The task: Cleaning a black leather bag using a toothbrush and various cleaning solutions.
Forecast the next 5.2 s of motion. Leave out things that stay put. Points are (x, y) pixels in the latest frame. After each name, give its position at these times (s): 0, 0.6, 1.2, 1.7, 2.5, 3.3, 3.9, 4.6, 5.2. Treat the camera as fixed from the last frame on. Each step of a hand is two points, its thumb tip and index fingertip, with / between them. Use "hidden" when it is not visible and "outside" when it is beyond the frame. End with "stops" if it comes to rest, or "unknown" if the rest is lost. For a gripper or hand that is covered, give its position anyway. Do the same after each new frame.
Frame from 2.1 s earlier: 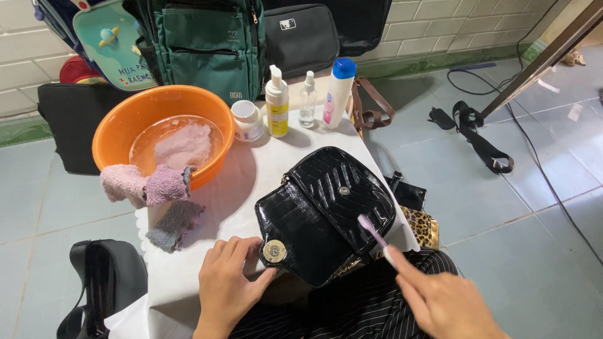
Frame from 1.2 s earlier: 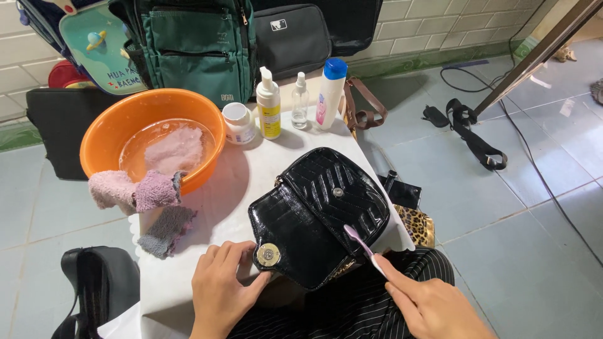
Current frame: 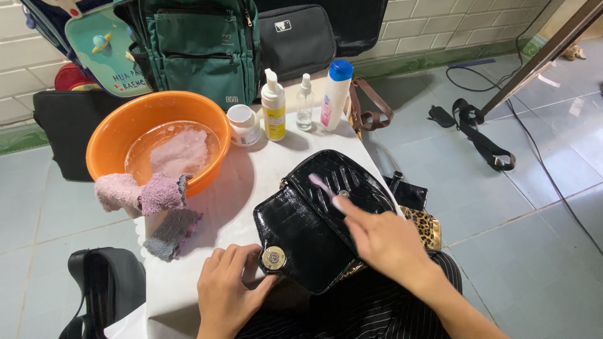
black quilted leather handbag: (323, 218) (324, 219) (328, 213) (319, 213) (319, 213) (332, 205) (332, 205) (331, 209) (336, 209)
purple and white toothbrush: (335, 200) (368, 225) (383, 247) (300, 223) (217, 230) stops
small grey and pink cloth: (173, 234) (173, 234) (173, 234) (173, 234) (234, 247) (267, 183) (298, 283) (301, 234) (352, 158)
left hand: (272, 272)/(260, 252) (269, 273)/(257, 252) (270, 253)/(255, 235) (228, 260)/(217, 244) (195, 273)/(193, 262) (259, 229)/(258, 226) (260, 228)/(260, 228) (266, 228)/(266, 228) (290, 203)/(283, 201)
right hand: (354, 222)/(344, 200) (389, 252)/(371, 229) (405, 264)/(383, 275) (310, 250)/(304, 228) (249, 284)/(237, 272) (278, 193)/(267, 188) (319, 274)/(293, 281) (310, 239)/(306, 243) (366, 165)/(351, 156)

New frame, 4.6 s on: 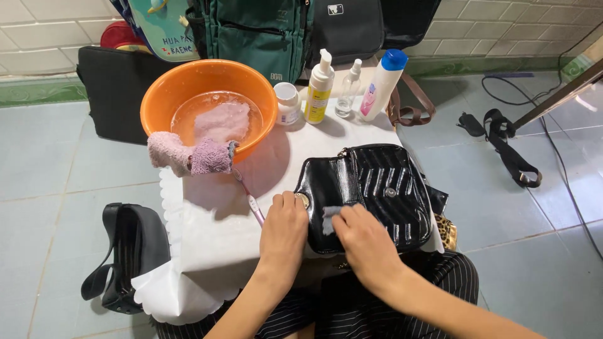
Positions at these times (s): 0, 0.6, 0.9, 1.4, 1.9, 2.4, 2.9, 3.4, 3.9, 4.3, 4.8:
black quilted leather handbag: (363, 199) (367, 200) (358, 205) (358, 198) (355, 200) (354, 201) (349, 201) (361, 205) (362, 204) (361, 197) (366, 200)
small grey and pink cloth: (331, 219) (398, 151) (357, 155) (365, 214) (401, 192) (385, 193) (392, 209) (409, 258) (248, 263) (232, 228) (233, 232)
left hand: (297, 209)/(297, 209) (323, 187)/(316, 185) (342, 150)/(346, 164) (345, 149)/(344, 172) (351, 157)/(346, 173) (353, 162)/(346, 175) (353, 161)/(342, 177) (359, 163)/(344, 184) (240, 261)/(244, 244) (221, 239)/(202, 223) (262, 298)/(257, 287)
right hand: (342, 224)/(337, 229) (410, 159)/(397, 148) (371, 157)/(357, 151) (383, 215)/(361, 212) (426, 191)/(403, 190) (401, 192)/(389, 192) (397, 212)/(384, 202) (412, 253)/(399, 230) (343, 279)/(329, 259) (350, 251)/(344, 224) (396, 247)/(411, 218)

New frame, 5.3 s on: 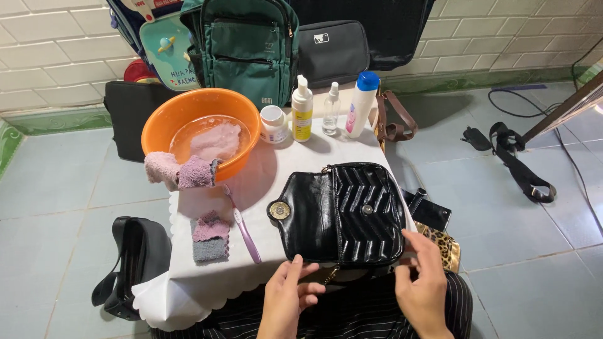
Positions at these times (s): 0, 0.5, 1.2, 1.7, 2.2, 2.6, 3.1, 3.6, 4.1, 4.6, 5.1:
black quilted leather handbag: (339, 214) (342, 221) (339, 233) (418, 248) (396, 220) (338, 193) (327, 208) (327, 205) (321, 197) (322, 203) (322, 203)
left hand: (295, 259)/(308, 267) (314, 257)/(305, 248) (302, 285)/(281, 257) (331, 266)/(315, 231) (304, 187)/(341, 202) (282, 186)/(275, 177) (275, 180)/(268, 167) (276, 172)/(269, 157) (330, 236)/(318, 205) (336, 245)/(323, 209) (329, 244)/(322, 210)
right hand: (403, 268)/(403, 232) (373, 288)/(377, 272) (367, 288)/(348, 252) (459, 240)/(479, 273) (467, 207)/(449, 196) (381, 170)/(381, 180) (390, 200)/(408, 198) (356, 263)/(368, 236) (365, 237)/(358, 227) (327, 205)/(330, 185) (326, 115)/(348, 93)

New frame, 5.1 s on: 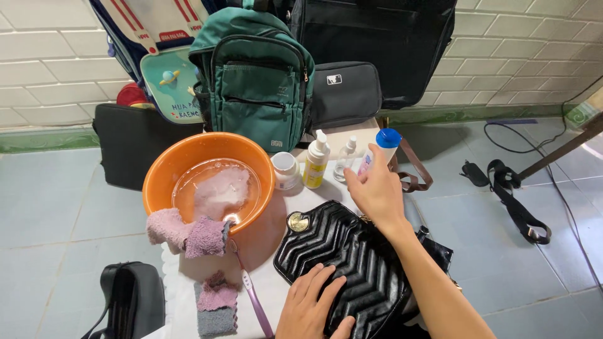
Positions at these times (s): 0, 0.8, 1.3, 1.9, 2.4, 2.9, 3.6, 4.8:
small clear spray bottle: (345, 160) (377, 239) (378, 297) (366, 264) (377, 264) (407, 279) (392, 324) (355, 169)
left hand: (352, 318)/(344, 278) (354, 323)/(347, 283) (342, 333)/(329, 299) (346, 338)/(328, 293) (347, 333)/(327, 292) (347, 334)/(328, 296) outside/(324, 316) outside
right hand: (349, 172)/(371, 147) (367, 255)/(364, 225) (369, 289)/(383, 227) (361, 271)/(356, 232) (368, 278)/(376, 227) (405, 287)/(400, 254) (384, 337)/(373, 285) (336, 162)/(354, 152)

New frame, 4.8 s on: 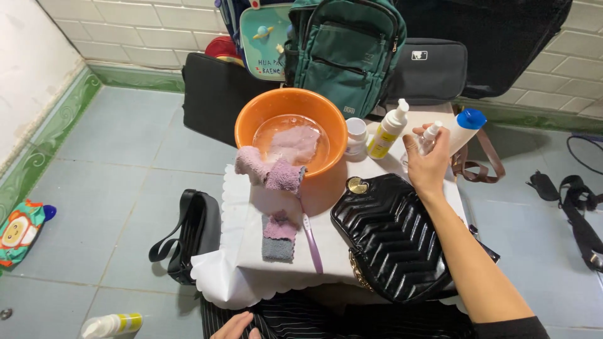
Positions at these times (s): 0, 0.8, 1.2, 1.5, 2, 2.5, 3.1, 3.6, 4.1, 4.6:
small grey and pink cloth: (280, 237) (276, 240) (360, 273) (438, 215) (376, 199) (388, 175) (345, 221) (420, 220) (426, 246) (428, 217)
small clear spray bottle: (422, 144) (410, 150) stops
left hand: (254, 330)/(250, 318) (279, 248)/(256, 231) (357, 297)/(351, 269) (366, 267)/(358, 239) (360, 266)/(349, 240) (361, 267)/(350, 240) (361, 268)/(346, 243) (357, 266)/(347, 245) (356, 265)/(345, 244) (361, 260)/(349, 244)
right hand: (403, 135)/(424, 128) (396, 286)/(392, 270) (346, 318)/(352, 271) (438, 236)/(444, 202) (372, 222)/(366, 196) (387, 198)/(380, 176) (361, 256)/(333, 234) (432, 256)/(406, 223) (415, 289)/(405, 249) (412, 246)/(410, 219)

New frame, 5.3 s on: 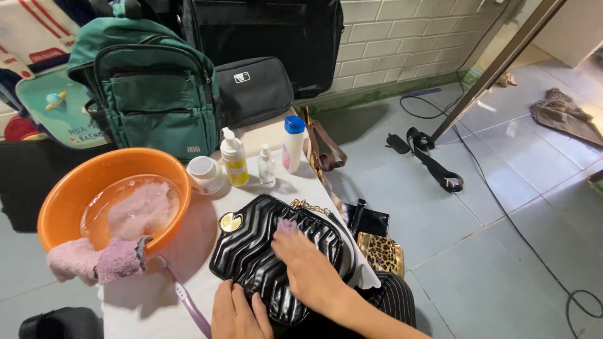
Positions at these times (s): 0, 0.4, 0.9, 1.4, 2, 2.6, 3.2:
small grey and pink cloth: (285, 229) (284, 233) (284, 284) (308, 248) (254, 204) (219, 255) (227, 323)
left hand: (258, 298)/(241, 285) (256, 293)/(235, 281) (258, 292)/(234, 278) (258, 291)/(236, 279) (259, 292)/(239, 279) (260, 293)/(243, 283) (226, 330)/(205, 312)
right hand: (292, 267)/(274, 244) (293, 273)/(271, 251) (313, 323)/(280, 312) (326, 275)/(298, 268) (261, 234)/(243, 218) (246, 274)/(216, 271) outside/(221, 301)

